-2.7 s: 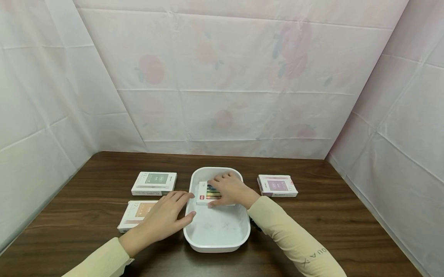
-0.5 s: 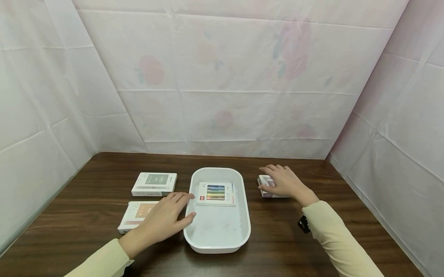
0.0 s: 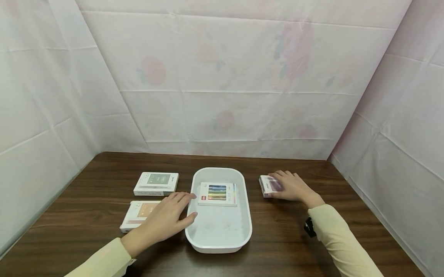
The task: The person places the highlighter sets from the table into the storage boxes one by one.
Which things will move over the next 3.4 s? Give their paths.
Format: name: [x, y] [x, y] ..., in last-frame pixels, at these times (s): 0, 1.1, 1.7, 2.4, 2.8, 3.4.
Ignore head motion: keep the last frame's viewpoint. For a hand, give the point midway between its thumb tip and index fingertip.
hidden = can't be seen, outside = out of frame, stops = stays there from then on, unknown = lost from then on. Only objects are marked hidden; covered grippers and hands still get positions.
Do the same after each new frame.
white and purple highlighter box: [279, 186] [279, 186] [279, 186] [281, 182] [280, 179] [269, 177]
right hand: [264, 185] [265, 187] [264, 187] [266, 183] [265, 180] [254, 179]

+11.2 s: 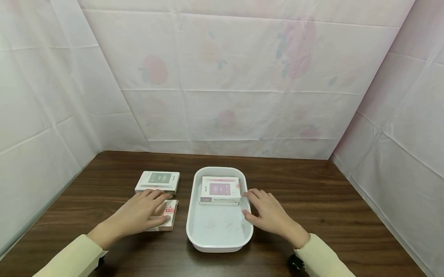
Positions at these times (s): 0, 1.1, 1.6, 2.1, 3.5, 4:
white and orange highlighter box: [149, 215] [149, 215] [149, 214] [150, 210] [181, 201] [204, 204]
left hand: [164, 207] [155, 217] [155, 217] [155, 213] [185, 203] [205, 207]

